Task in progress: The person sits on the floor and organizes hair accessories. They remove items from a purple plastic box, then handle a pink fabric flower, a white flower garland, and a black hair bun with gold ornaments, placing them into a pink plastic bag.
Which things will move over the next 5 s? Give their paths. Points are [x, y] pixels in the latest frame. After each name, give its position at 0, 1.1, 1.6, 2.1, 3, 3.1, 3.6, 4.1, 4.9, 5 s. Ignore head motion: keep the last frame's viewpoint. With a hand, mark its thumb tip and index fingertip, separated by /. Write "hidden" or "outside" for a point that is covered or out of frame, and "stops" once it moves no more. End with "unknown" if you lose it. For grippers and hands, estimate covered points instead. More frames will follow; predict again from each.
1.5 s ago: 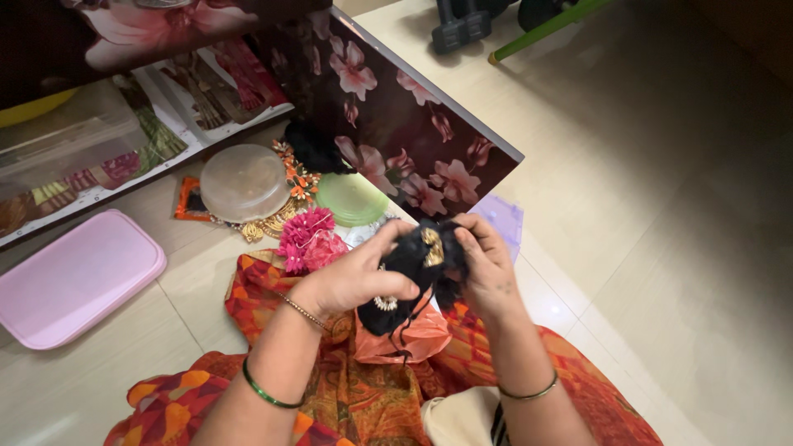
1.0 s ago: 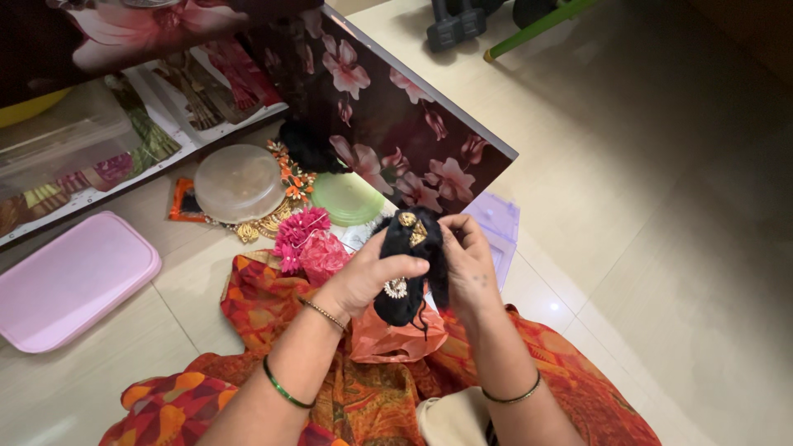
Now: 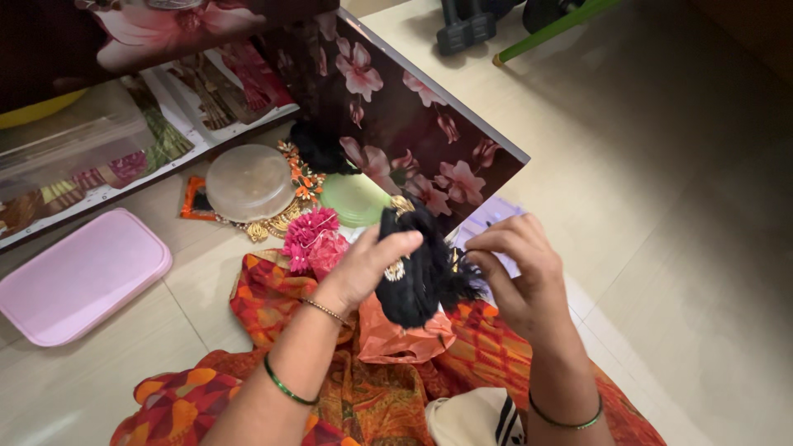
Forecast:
black hair bun with gold ornaments: [410, 264] [394, 225] [398, 230] [418, 252] [437, 241] [440, 237] [454, 224] [457, 228] [476, 219] [476, 219]
left hand: [414, 238]/[425, 238] [414, 224]/[382, 207] [436, 234]/[404, 214] [438, 253]/[420, 223] [406, 241]/[397, 240] [420, 244]/[410, 244] [446, 248]/[434, 248] [443, 255]/[447, 246] [450, 262]/[451, 254] [452, 263]/[453, 257]
right hand: [471, 256]/[472, 245] [403, 277]/[401, 280] [425, 263]/[428, 260] [424, 268]/[433, 217] [446, 242]/[445, 217] [440, 241]/[446, 215] [451, 237]/[493, 223] [459, 235]/[467, 220] [491, 220]/[482, 214] [494, 220]/[480, 216]

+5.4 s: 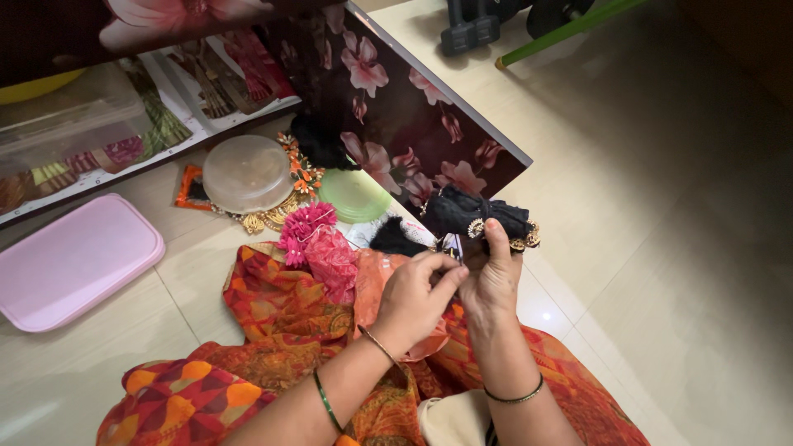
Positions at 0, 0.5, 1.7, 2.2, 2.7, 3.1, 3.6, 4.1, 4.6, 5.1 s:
black hair bun with gold ornaments: [478, 221] [459, 238] [448, 235] [471, 226] [524, 234] [444, 277] [424, 259] [393, 282] stops
orange plastic bag: [394, 305] [394, 305] [394, 305] [394, 305] [408, 311] [390, 293] [396, 299] [404, 263] [417, 261] [431, 279]
left hand: [461, 274]/[455, 273] [431, 251]/[441, 235] [429, 238]/[421, 240] [452, 264]/[444, 249] [398, 292]/[390, 283] [400, 247]/[397, 245] [402, 240]/[397, 236] [400, 243]/[395, 238] [403, 243]/[397, 240] [420, 263]/[416, 260]
right hand: [492, 222]/[489, 212] [481, 241]/[475, 217] [438, 240]/[467, 227] [469, 233]/[484, 220] [558, 235]/[526, 201] [470, 271]/[448, 233] [419, 274]/[445, 228] [386, 301]/[398, 257] [379, 295]/[381, 262] [373, 291]/[366, 264]

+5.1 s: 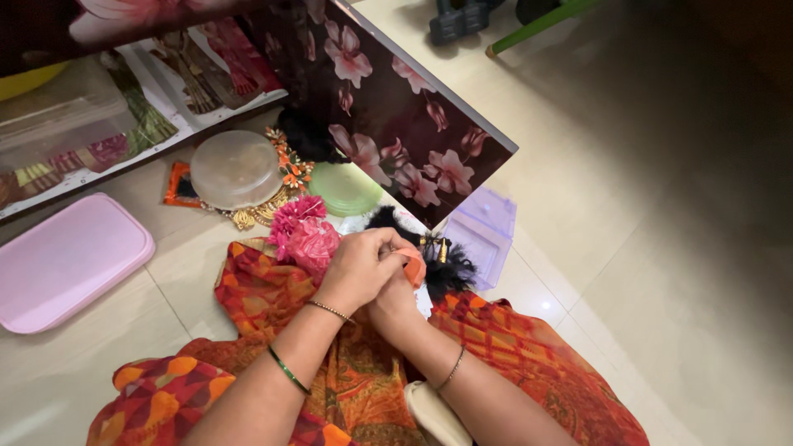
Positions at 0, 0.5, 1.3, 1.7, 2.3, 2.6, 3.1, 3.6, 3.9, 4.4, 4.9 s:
black hair bun with gold ornaments: [390, 273] [392, 273] [381, 282] [375, 287] hidden hidden hidden hidden hidden [379, 276] [368, 301]
orange plastic bag: [411, 266] [393, 288] [380, 293] [376, 292] [376, 287] [402, 265] [391, 271] [392, 265] [392, 271] [390, 284] [377, 305]
black tasseled hairpiece with gold beads: [431, 250] [431, 250] [431, 250] [431, 250] [431, 250] [431, 250] [431, 250] [431, 250] [431, 250] [431, 250] [415, 241]
left hand: [408, 252]/[405, 250] [400, 247]/[392, 247] [403, 265]/[391, 254] [397, 258]/[381, 242] [395, 244]/[385, 231] [406, 254]/[398, 239] [389, 242]/[388, 229] [374, 279]/[367, 254] [364, 261]/[372, 253] [358, 254]/[363, 240] [389, 263]/[376, 240]
right hand: [365, 283]/[357, 256] [421, 245]/[414, 238] [383, 284]/[388, 266] [392, 279]/[394, 263] [400, 298]/[386, 283] [363, 266]/[360, 245] [396, 296]/[379, 278] [380, 319]/[372, 297] [369, 297]/[361, 269] [411, 286]/[395, 280] [438, 256]/[449, 234]

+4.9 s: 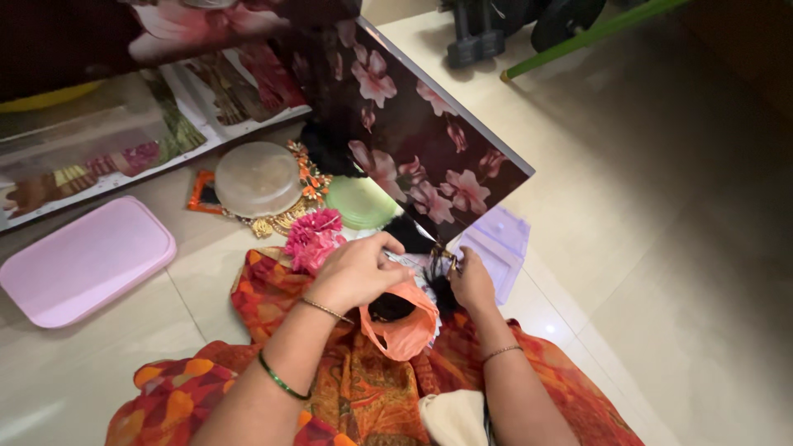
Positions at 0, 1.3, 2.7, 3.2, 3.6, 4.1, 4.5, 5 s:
orange plastic bag: [398, 315] [386, 327] [386, 327] [386, 327] [386, 327] [386, 327] [387, 310] [393, 292]
black tasseled hairpiece with gold beads: [431, 255] [403, 255] [356, 229] [350, 228] [378, 244] [402, 254] [426, 277] [399, 283]
left hand: [408, 275]/[395, 252] [412, 245]/[409, 238] [370, 204]/[363, 189] [377, 204]/[359, 207] [406, 225]/[399, 231] [431, 240]/[397, 210] [380, 274]/[378, 267] [399, 245]/[394, 242]
right hand: [451, 270]/[463, 249] [428, 251]/[432, 243] [395, 260]/[390, 255] [391, 269]/[392, 265] [408, 253]/[405, 232] [414, 254]/[397, 237] [442, 279]/[426, 272] [403, 279]/[400, 271]

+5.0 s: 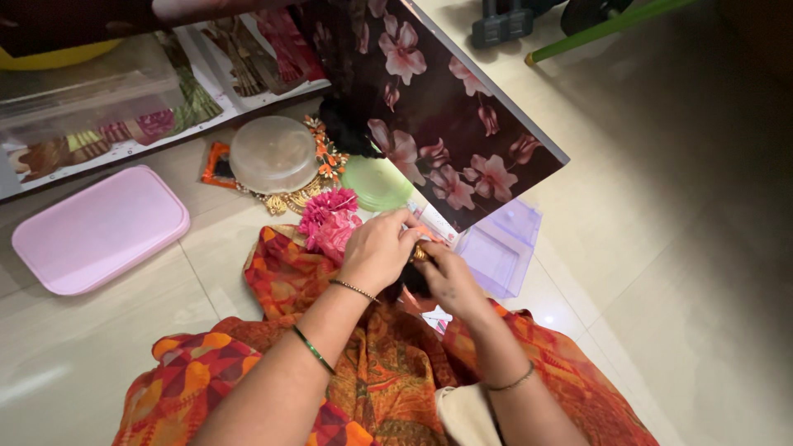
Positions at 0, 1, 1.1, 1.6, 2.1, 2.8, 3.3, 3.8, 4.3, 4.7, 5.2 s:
orange plastic bag: [418, 279] [453, 314] [453, 314] [453, 314] [453, 314] [453, 314] [453, 314] [453, 314] [450, 308] [466, 311] [490, 323]
black tasseled hairpiece with gold beads: [415, 269] [440, 344] [440, 344] [440, 344] [440, 344] [440, 344] [440, 344] [440, 344] [460, 333] [477, 325] [499, 313]
pink patterned plastic bag: [337, 235] [372, 220] [404, 217] [428, 222] [428, 246] [433, 226] [441, 204] [423, 228] [393, 232] stops
left hand: [419, 230]/[413, 227] [362, 196]/[346, 185] [371, 182]/[363, 184] [396, 209]/[391, 195] [391, 206]/[397, 212] [393, 212]/[384, 166] [359, 190]/[354, 179] [397, 250]/[373, 177] [425, 283]/[419, 251] [444, 335]/[430, 291] [382, 254]/[380, 243]
right hand: [419, 265]/[415, 257] [457, 242]/[460, 222] [416, 255]/[448, 199] [453, 237]/[458, 215] [483, 245]/[481, 218] [466, 238]/[472, 222] [518, 210]/[523, 203] [476, 224]/[475, 204] [446, 339]/[436, 321] [420, 305]/[411, 287] [507, 315]/[498, 292]

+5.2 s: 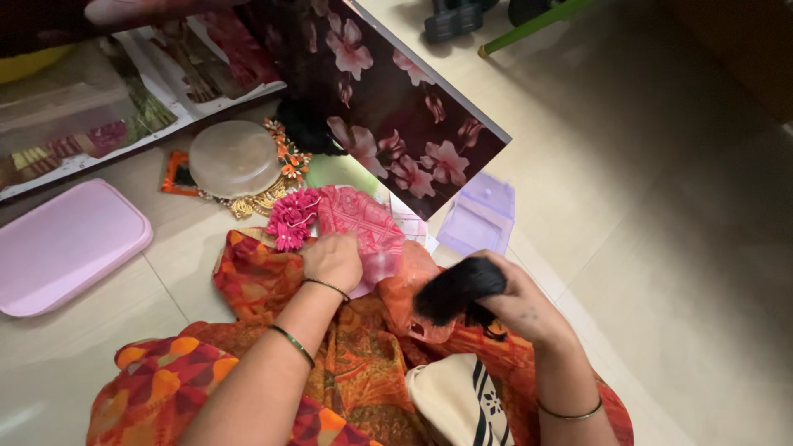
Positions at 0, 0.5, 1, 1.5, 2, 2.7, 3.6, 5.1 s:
black hair bun with gold ornaments: hidden hidden hidden hidden hidden hidden [456, 257] [474, 204]
orange plastic bag: [414, 295] [414, 295] [414, 295] [414, 295] [414, 295] [427, 274] [437, 260] [421, 235]
black tasseled hairpiece with gold beads: [461, 292] [407, 259] [386, 242] [369, 228] [367, 229] hidden hidden hidden
pink patterned plastic bag: [361, 232] [400, 220] [390, 211] [376, 226] [370, 229] [343, 187] [343, 187] [358, 189]
left hand: [350, 249]/[348, 239] [382, 213]/[381, 206] [415, 237]/[417, 232] [358, 203]/[353, 197] [364, 217]/[353, 203] [400, 249]/[395, 224] [370, 237]/[371, 243] [351, 136]/[331, 121]
right hand: [470, 294]/[461, 273] [427, 282]/[411, 245] [412, 217]/[403, 212] [366, 223]/[360, 215] [390, 248]/[377, 243] [388, 284]/[385, 276] [467, 250]/[457, 250] [508, 204]/[460, 175]

